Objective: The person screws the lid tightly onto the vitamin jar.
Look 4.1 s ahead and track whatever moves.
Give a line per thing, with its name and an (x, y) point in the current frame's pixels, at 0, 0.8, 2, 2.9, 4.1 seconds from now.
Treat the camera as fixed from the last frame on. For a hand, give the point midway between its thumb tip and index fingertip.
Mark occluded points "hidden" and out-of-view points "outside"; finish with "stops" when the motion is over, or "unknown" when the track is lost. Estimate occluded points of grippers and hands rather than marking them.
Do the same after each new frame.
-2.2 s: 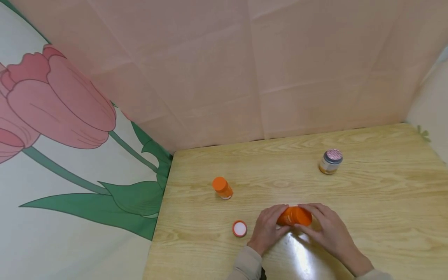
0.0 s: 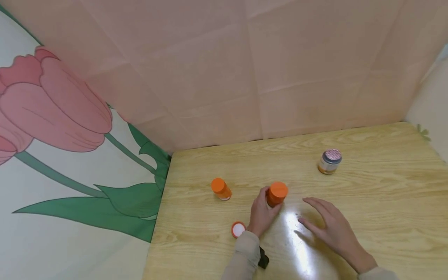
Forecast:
orange bottle with orange cap: (277, 194) (265, 176) (262, 169) stops
left hand: (285, 196) (274, 178) (267, 176) (265, 190) (255, 208)
right hand: (311, 211) (314, 208) (322, 208) (327, 203) (337, 180)

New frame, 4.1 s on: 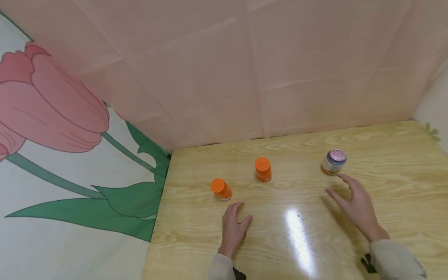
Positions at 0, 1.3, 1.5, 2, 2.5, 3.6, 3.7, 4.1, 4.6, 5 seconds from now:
vitamin jar with gray and white label: (334, 162) (334, 161) (334, 161) (334, 160) (335, 161) (334, 172) (334, 173) (334, 176) (335, 180) (332, 186)
gray jar lid with orange inside: (237, 230) (237, 230) (237, 230) (239, 231) (239, 231) (241, 229) (242, 229) (243, 228) (245, 227) (248, 227)
left hand: (256, 210) (252, 222) (252, 223) (252, 226) (252, 229) (252, 227) (252, 227) (254, 228) (255, 227) (258, 226)
right hand: (341, 182) (346, 165) (343, 164) (342, 161) (342, 162) (344, 172) (343, 173) (345, 176) (345, 180) (342, 186)

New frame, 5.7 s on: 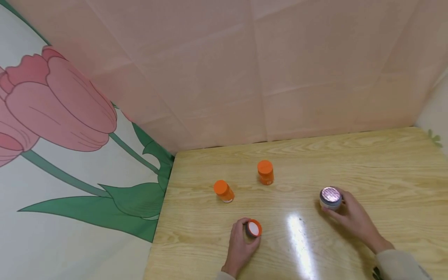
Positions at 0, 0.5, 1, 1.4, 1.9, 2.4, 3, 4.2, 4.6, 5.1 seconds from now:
vitamin jar with gray and white label: (330, 199) (326, 206) (325, 210) (324, 211) (319, 218) (312, 225) (305, 229) (302, 229) stops
gray jar lid with orange inside: (253, 229) (254, 229) (256, 229) (256, 229) (257, 229) (263, 229) (269, 225) (282, 225) (285, 225) (287, 225)
left hand: (263, 229) (265, 229) (267, 229) (266, 229) (268, 228) (272, 229) (280, 226) (293, 227) (296, 227) (300, 228)
right hand: (336, 200) (333, 209) (332, 213) (331, 214) (326, 221) (319, 229) (314, 232) (309, 232) stops

